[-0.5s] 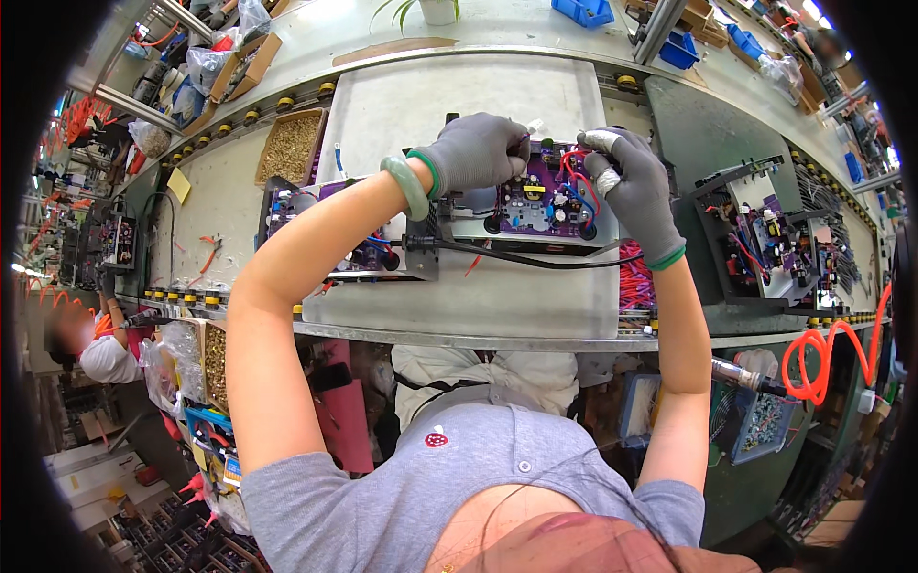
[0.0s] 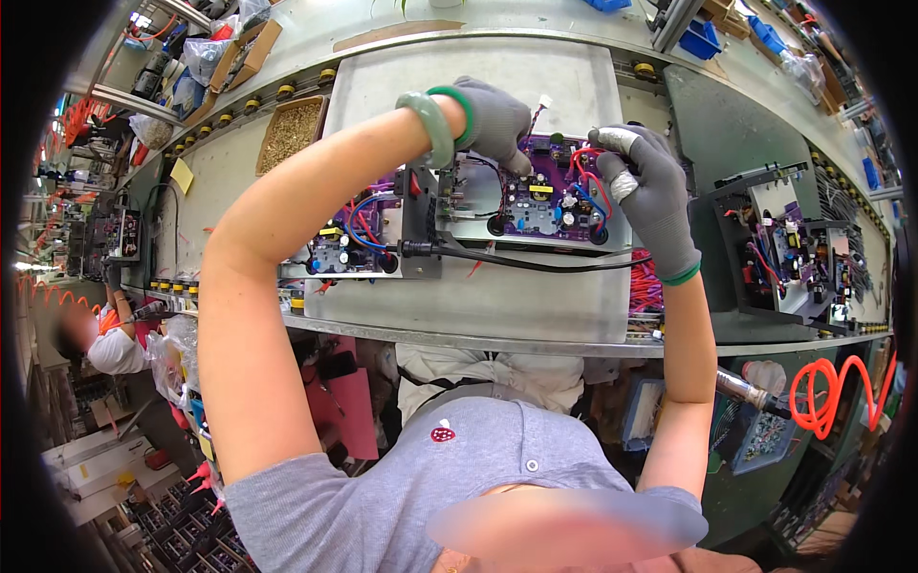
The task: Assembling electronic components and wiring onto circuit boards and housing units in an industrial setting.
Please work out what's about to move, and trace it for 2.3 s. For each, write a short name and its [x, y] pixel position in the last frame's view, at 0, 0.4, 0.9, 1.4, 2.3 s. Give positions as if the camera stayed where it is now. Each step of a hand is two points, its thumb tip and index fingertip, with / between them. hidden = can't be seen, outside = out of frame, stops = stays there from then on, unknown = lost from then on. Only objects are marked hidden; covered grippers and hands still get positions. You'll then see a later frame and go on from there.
thin wire with white connector: [538, 113] [514, 123] [480, 138] [477, 130] [465, 132]
left hand: [522, 172]/[500, 143] [529, 157]/[549, 105] [471, 153]/[475, 134] [461, 154]/[434, 156] [460, 148]/[439, 157]
right hand: [603, 158]/[602, 139] [602, 158]/[600, 139] [484, 144]/[483, 139] [501, 138]/[494, 132] [488, 152]/[484, 137]

